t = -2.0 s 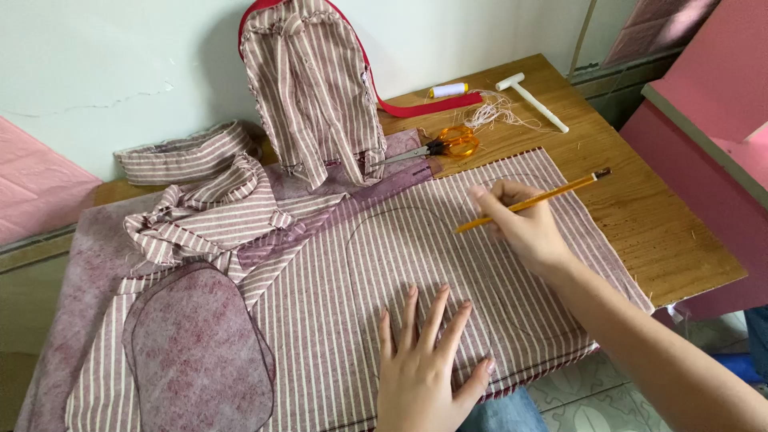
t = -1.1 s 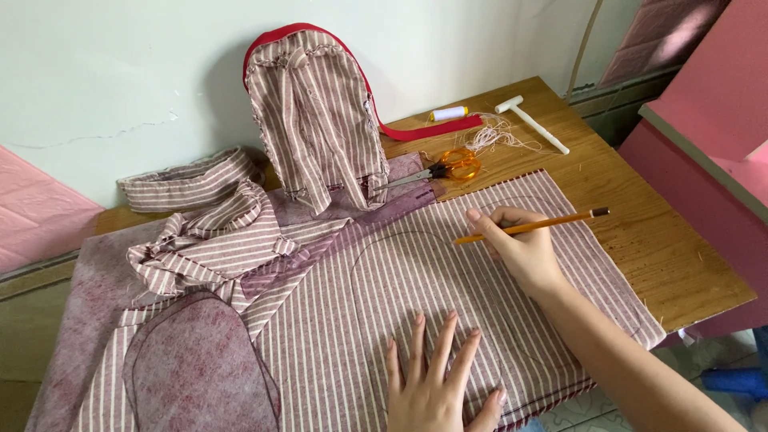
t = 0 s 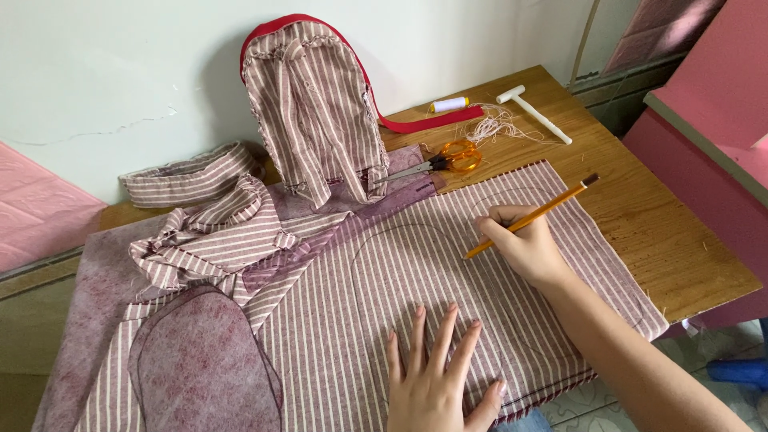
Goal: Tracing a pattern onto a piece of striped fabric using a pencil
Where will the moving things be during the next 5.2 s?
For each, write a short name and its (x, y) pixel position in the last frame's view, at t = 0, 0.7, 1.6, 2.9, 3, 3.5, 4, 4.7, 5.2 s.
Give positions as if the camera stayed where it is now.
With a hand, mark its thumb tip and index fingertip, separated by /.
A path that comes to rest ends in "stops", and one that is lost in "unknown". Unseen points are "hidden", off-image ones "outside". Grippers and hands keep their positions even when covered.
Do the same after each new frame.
orange pencil: (532, 217) (549, 230) (544, 238) (548, 243) (550, 244) (548, 243) (546, 245) (559, 259) (558, 261)
right hand: (476, 221)/(493, 245) (479, 225)/(510, 258) (488, 236)/(494, 260) (491, 240)/(495, 263) (491, 238)/(494, 265) (492, 242)/(497, 268) (491, 248)/(508, 275) (497, 249)/(502, 280) (499, 255)/(504, 285)

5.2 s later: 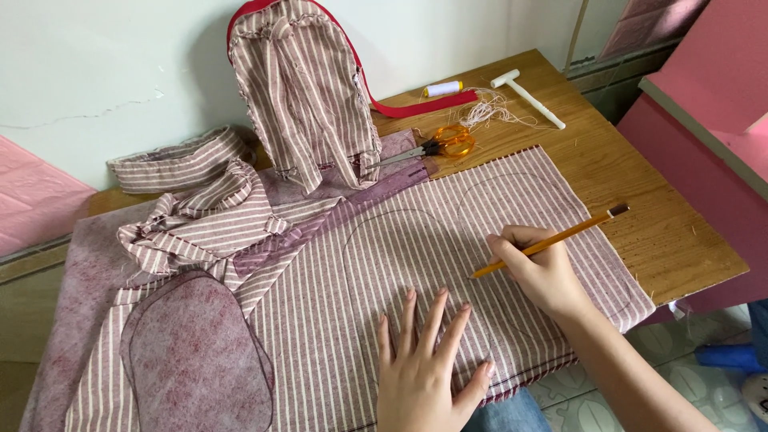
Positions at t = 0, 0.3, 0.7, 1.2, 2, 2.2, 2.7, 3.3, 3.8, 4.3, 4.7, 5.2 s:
orange pencil: (548, 242) (548, 244) (570, 244) (557, 259) (560, 262) (559, 261) (559, 263) (564, 274) stops
right hand: (490, 237)/(495, 267) (489, 240)/(497, 270) (503, 236)/(508, 266) (496, 251)/(507, 283) (497, 259)/(507, 290) (496, 255)/(504, 287) (493, 262)/(505, 290) (497, 275)/(516, 306) (500, 274)/(512, 301) (499, 276)/(515, 305) (497, 271)/(509, 299) (498, 261)/(507, 292)

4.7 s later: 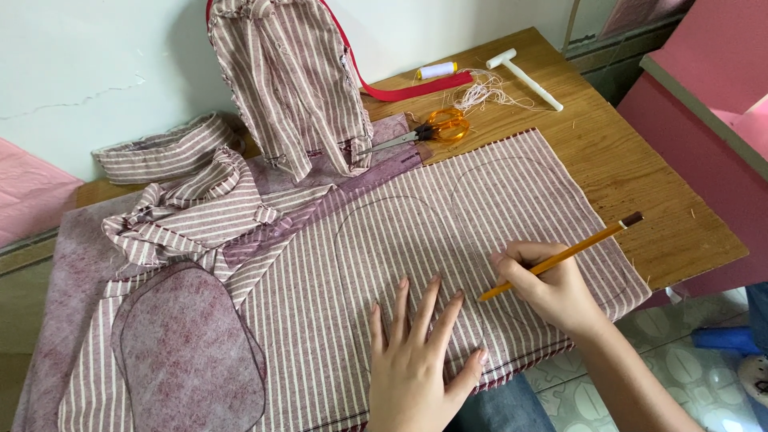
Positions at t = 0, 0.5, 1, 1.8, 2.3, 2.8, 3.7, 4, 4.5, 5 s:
orange pencil: (559, 258) (561, 256) (562, 255) (558, 240) (556, 238) (554, 240) (555, 244) (555, 243) (529, 220) (412, 212)
left hand: (486, 352)/(462, 295) (486, 352)/(462, 295) (486, 352)/(462, 295) (487, 352)/(462, 291) (486, 352)/(459, 291) (485, 353)/(459, 290) (485, 352)/(460, 289) (485, 352)/(459, 290) (333, 341)/(322, 302) (330, 344)/(316, 312)
right hand: (491, 258)/(503, 286) (492, 248)/(501, 279) (491, 242)/(504, 275) (500, 233)/(492, 231) (495, 234)/(507, 250) (516, 211)/(513, 246) (519, 220)/(516, 254) (518, 219)/(515, 253) (498, 204)/(497, 224) (402, 199)/(403, 212)

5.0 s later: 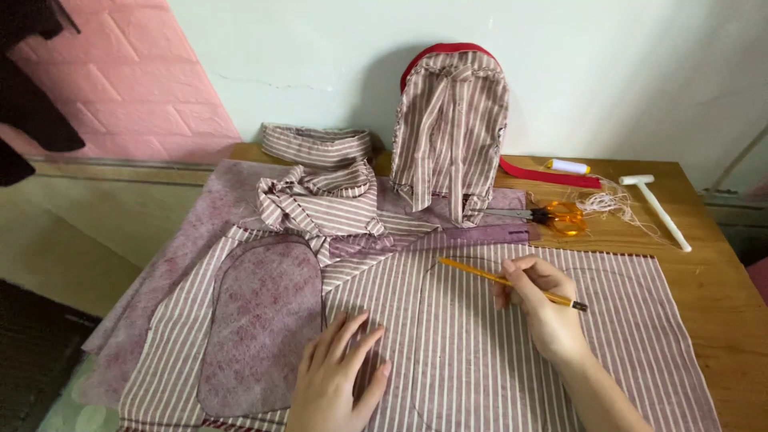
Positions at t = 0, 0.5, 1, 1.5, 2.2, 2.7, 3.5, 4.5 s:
orange pencil: (512, 283) (507, 288) (491, 336) (486, 348) (488, 345) (502, 281) (511, 278) (504, 286)
right hand: (508, 268)/(503, 280) (506, 261)/(504, 292) (490, 298)/(480, 335) (485, 301)/(471, 354) (483, 306)/(473, 353) (495, 291)/(485, 268) (532, 256)/(510, 275) (530, 259)/(502, 285)

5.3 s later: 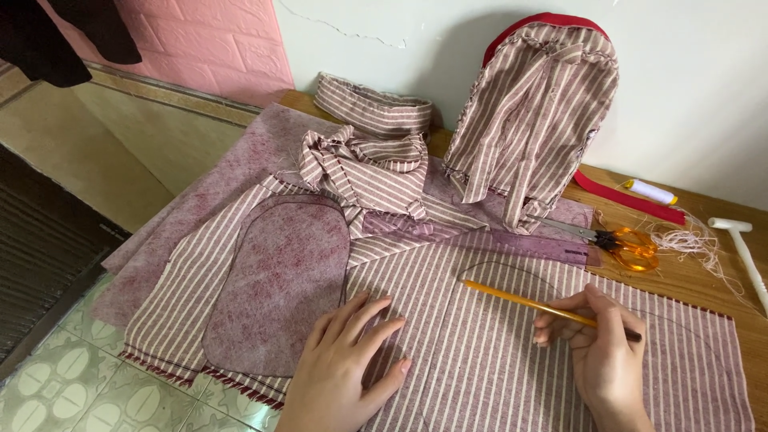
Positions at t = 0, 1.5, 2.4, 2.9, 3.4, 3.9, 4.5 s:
orange pencil: (552, 310) (547, 318) (543, 332) (543, 336) (540, 337) (566, 304) (552, 316)
right hand: (590, 289)/(549, 310) (585, 295)/(545, 321) (579, 305)/(543, 331) (580, 309)/(547, 338) (578, 308)/(543, 337) (626, 289)/(562, 298) (564, 292)/(540, 311)

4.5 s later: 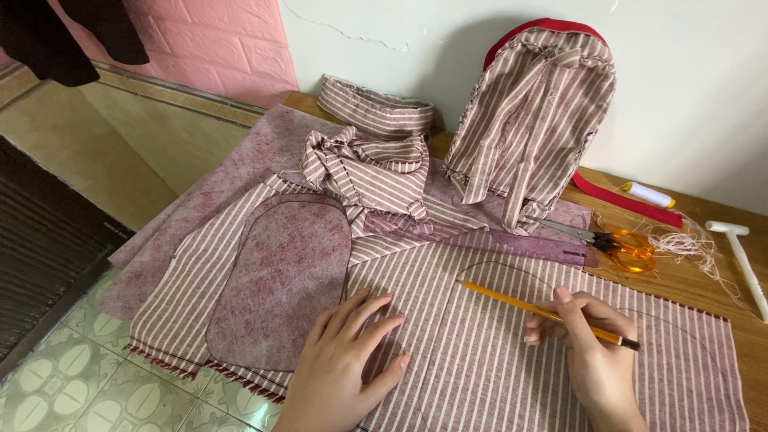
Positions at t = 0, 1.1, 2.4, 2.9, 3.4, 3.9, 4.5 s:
orange pencil: (550, 314) (552, 310) (553, 308) (566, 304) (548, 310) (544, 316) (541, 323)
right hand: (561, 291)/(538, 310) (568, 283)/(535, 304) (571, 283)/(536, 300) (585, 284)/(551, 294) (564, 287)/(537, 304) (556, 291)/(530, 310) (556, 298)/(531, 319)

